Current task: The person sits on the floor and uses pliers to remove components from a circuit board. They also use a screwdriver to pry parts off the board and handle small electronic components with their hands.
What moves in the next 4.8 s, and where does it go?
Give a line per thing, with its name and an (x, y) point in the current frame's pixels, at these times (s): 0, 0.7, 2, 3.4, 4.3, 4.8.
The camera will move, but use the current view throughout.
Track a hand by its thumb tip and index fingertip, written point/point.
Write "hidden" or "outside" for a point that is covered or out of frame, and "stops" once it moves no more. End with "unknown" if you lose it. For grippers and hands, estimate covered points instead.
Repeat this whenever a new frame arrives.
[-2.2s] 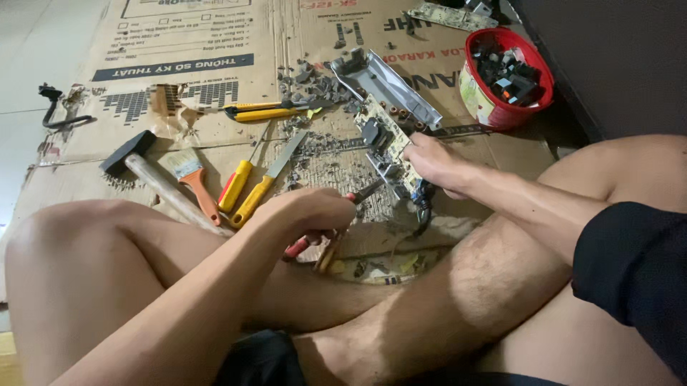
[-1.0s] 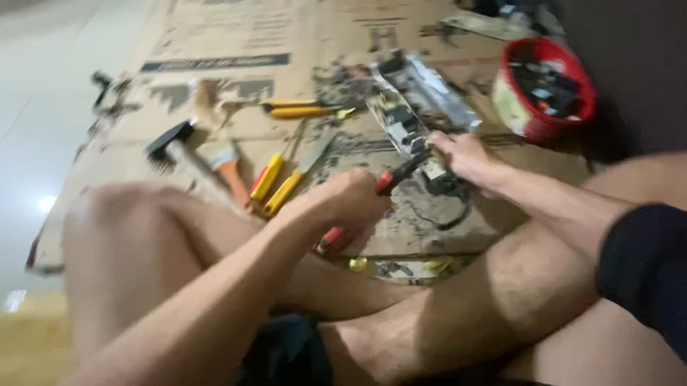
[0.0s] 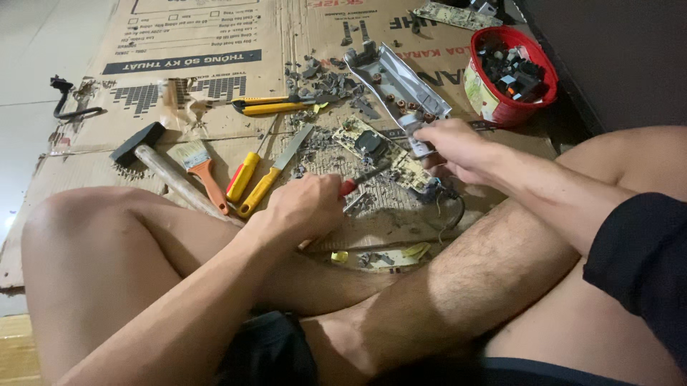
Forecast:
red and black pliers: (343, 189) (312, 190) (329, 181) (373, 210) (373, 198) (358, 204)
circuit board with black cable: (386, 159) (385, 158) (396, 148) (394, 141) (419, 135) (429, 132)
small silver metal plate: (416, 137) (412, 111) hidden hidden hidden hidden
left hand: (341, 200)/(335, 201) (319, 206)/(301, 199) (316, 185)/(305, 196) (380, 222)/(377, 228) (360, 214)/(350, 222) (380, 214)/(358, 233)
right hand: (415, 133)/(417, 137) (414, 196)/(421, 171) (402, 137)/(420, 147) (399, 134)/(431, 152) (410, 87)/(384, 135) (439, 71)/(397, 135)

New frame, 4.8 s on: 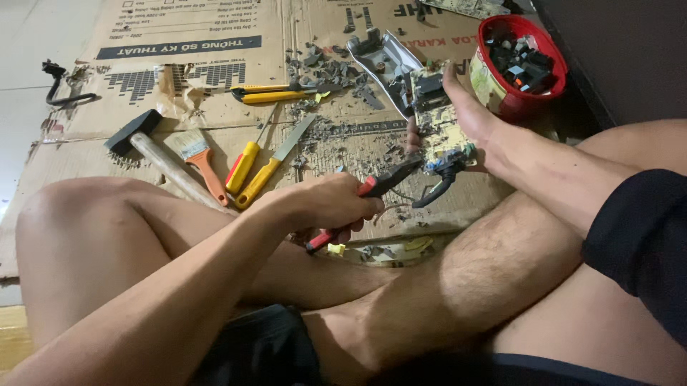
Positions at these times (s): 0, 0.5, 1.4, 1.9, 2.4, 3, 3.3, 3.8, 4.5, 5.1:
red and black pliers: (363, 195) (362, 189) (395, 177) (411, 175) (403, 187) (399, 163) (433, 172) (412, 188) (323, 176) (379, 172)
circuit board with black cable: (438, 122) (480, 105) (472, 110) (482, 96) (474, 104) (475, 107) (484, 88) (479, 112) (418, 152) (432, 180)
left hand: (385, 206)/(362, 225) (404, 201)/(378, 204) (399, 194)/(387, 212) (411, 184)/(393, 202) (411, 196)/(404, 216) (362, 172)/(353, 180) (423, 163)/(426, 177) (405, 190)/(402, 203) (333, 181)/(328, 192) (380, 187)/(370, 208)
right hand: (451, 58)/(404, 125) (459, 70)/(464, 87) (495, 60)/(441, 106) (486, 49)/(436, 100) (495, 46)/(437, 100) (479, 56)/(437, 101) (505, 44)/(432, 87) (466, 57)/(464, 87) (378, 130)/(415, 146) (398, 124)/(402, 127)

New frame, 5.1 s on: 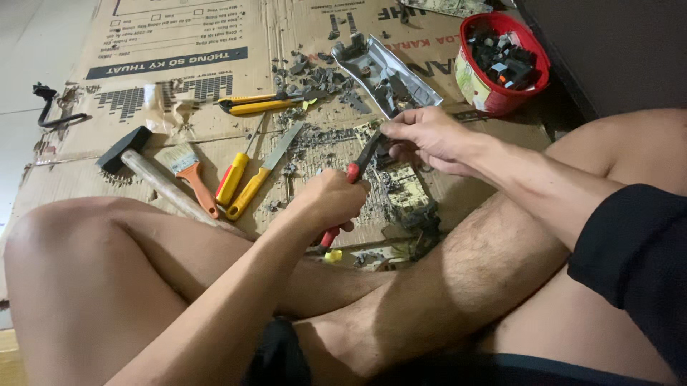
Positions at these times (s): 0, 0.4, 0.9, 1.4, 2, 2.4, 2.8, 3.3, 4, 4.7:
red and black pliers: (350, 180) (319, 163) (268, 149) stops
yellow-handled flat file: (265, 170) (265, 170) (265, 170) (259, 145) (278, 151) (326, 144) (369, 185) (375, 195) (351, 206) (366, 189)
small dark electronic component: (386, 130) (396, 129) (394, 141) (393, 149) (383, 150) (387, 151) (376, 167) (379, 167) (376, 168) (376, 160)
left hand: (366, 191)/(357, 213) (336, 183)/(323, 190) (311, 214)/(301, 205) (260, 174)/(253, 175) (256, 179)/(249, 183) (335, 154)/(318, 162) (357, 173)/(357, 177) (376, 183)/(367, 168) (357, 175)/(351, 159) (363, 167)/(370, 159)
right hand: (380, 128)/(385, 130) (390, 125)/(400, 127) (393, 142)/(395, 135) (391, 149)/(394, 144) (379, 142)/(387, 141) (386, 146)/(395, 137) (379, 176)/(371, 157) (375, 173)/(376, 163) (379, 173)/(378, 163) (377, 164)/(376, 159)

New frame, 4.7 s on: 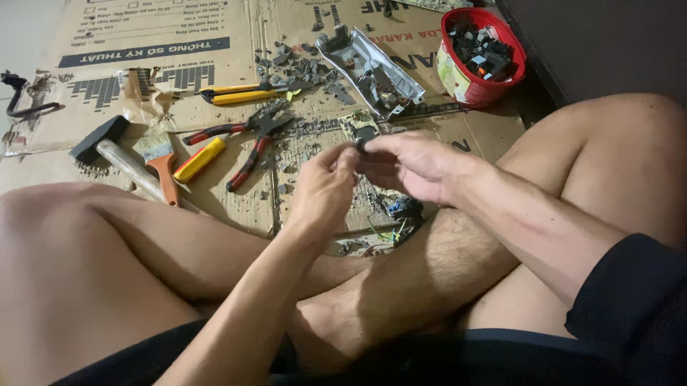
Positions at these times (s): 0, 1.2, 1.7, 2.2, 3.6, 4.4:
left hand: (348, 152)/(356, 145) (347, 162)/(353, 152) (357, 159)/(356, 147) (339, 158)/(342, 152) (352, 162)/(364, 166) (348, 150)/(350, 150)
right hand: (363, 151)/(361, 146) (356, 158)/(360, 151) (358, 158)/(364, 153) (357, 155)/(363, 151) (365, 151)/(373, 147) (382, 135)/(380, 139)

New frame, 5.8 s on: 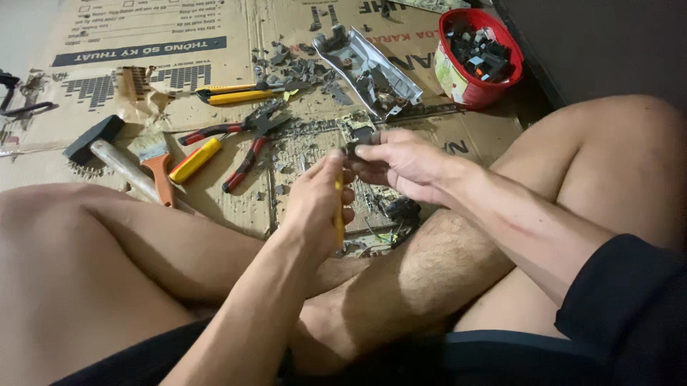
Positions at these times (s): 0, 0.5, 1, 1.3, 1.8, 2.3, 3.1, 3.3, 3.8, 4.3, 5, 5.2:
circuit board with black cable: (380, 188) (380, 188) (380, 188) (380, 188) (380, 188) (380, 188) (380, 188) (380, 188) (380, 188) (380, 188) (374, 167) (375, 162)
yellow-handled flat file: (340, 177) (350, 152) (349, 141) (348, 149) (358, 144) (355, 149) (349, 148) (354, 152) (346, 155) (354, 157) (259, 148) (258, 166)
small dark electronic component: (353, 151) (357, 149) (357, 142) (361, 146) (369, 144) (366, 140) (366, 140) (371, 139) (368, 147) (365, 151) hidden hidden
left hand: (334, 154)/(346, 156) (345, 155)/(351, 145) (343, 143)/(350, 139) (340, 150)/(344, 149) (354, 144)/(354, 145) (356, 151)/(348, 149) (346, 147)/(344, 139) (362, 151)/(356, 134) (349, 153)/(342, 141) (348, 161)/(353, 163) (267, 178)/(248, 145) (308, 197)/(300, 181)
right hand: (353, 150)/(353, 145) (355, 151)/(358, 143) (357, 145)/(359, 137) (362, 144)/(362, 140) (359, 148)/(357, 139) (369, 137)/(370, 129) (375, 140)/(369, 133) (375, 141)/(370, 140) (373, 141)/(368, 144) (370, 149)/(369, 149) (359, 174)/(387, 170) (369, 187)/(389, 173)

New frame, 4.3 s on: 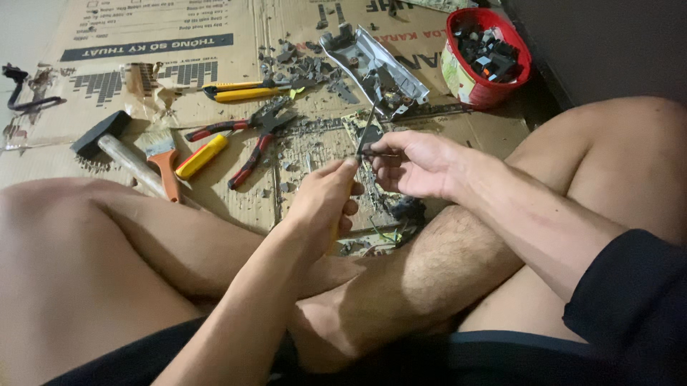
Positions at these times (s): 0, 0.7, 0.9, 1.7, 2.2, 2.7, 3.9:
circuit board with black cable: (380, 184) (379, 166) (379, 161) (358, 165) (355, 165) (355, 162) (351, 160)
yellow-handled flat file: (357, 157) (261, 147) (258, 166) (246, 168) stops
small amber-handled screwdriver: hidden (314, 197) (314, 197) (341, 206) (342, 202) hidden (335, 200)
left hand: (352, 160)/(357, 162) (270, 177)/(251, 144) (311, 196)/(303, 180) (334, 218)/(339, 226) (339, 215)/(348, 224) (348, 208)/(341, 224) (336, 205)/(343, 203)
right hand: (374, 148)/(372, 149) (362, 174)/(389, 169) (371, 187)/(391, 172) (360, 219)/(376, 171) (367, 219)/(370, 164) (371, 214)/(368, 170) (356, 166)/(376, 162)

